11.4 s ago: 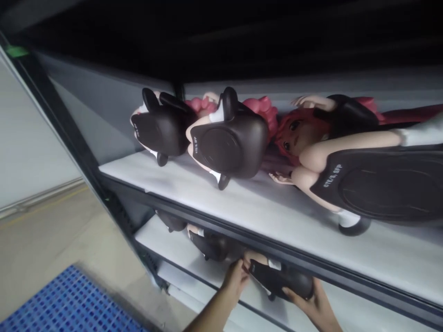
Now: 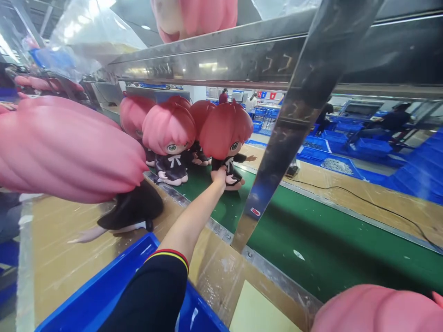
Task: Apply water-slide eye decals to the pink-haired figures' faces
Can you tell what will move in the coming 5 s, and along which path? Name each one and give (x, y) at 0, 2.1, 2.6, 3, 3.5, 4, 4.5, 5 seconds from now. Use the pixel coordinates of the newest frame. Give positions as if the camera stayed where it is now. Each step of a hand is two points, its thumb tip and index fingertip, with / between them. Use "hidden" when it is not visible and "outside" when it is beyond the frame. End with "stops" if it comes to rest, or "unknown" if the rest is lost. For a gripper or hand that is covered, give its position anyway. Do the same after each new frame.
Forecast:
pink-haired figure with outstretched arm: (227, 148) (267, 161) stops

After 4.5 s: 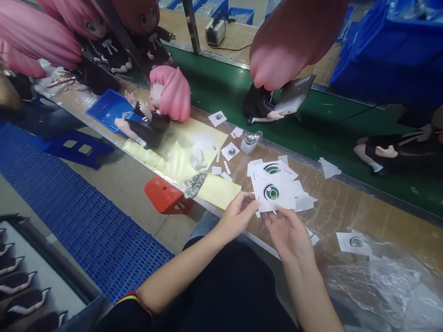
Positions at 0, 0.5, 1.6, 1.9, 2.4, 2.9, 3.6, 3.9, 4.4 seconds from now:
green eye decal sheets: (274, 186) (279, 184) (308, 196) (309, 202) (300, 204) (271, 192) (241, 178) (260, 178) (289, 180)
white paper strip: hidden hidden (293, 201) (320, 213) (358, 220) (282, 187) (287, 197) (310, 205) (358, 245)
left hand: (259, 199)/(258, 200) (267, 193)/(259, 199) (280, 205)/(274, 210) (283, 210)/(273, 214) (280, 213)/(267, 216) (262, 200)/(252, 206) (233, 184)/(232, 188) (254, 181)/(251, 179) (304, 200)/(298, 209)
right hand: (277, 197)/(274, 193) (280, 206)/(282, 192) (293, 210)/(322, 203) (316, 218)/(324, 208) (349, 226)/(353, 225) (278, 193)/(279, 193) (298, 195)/(296, 197) (335, 204)/(331, 206) (404, 257)/(402, 253)

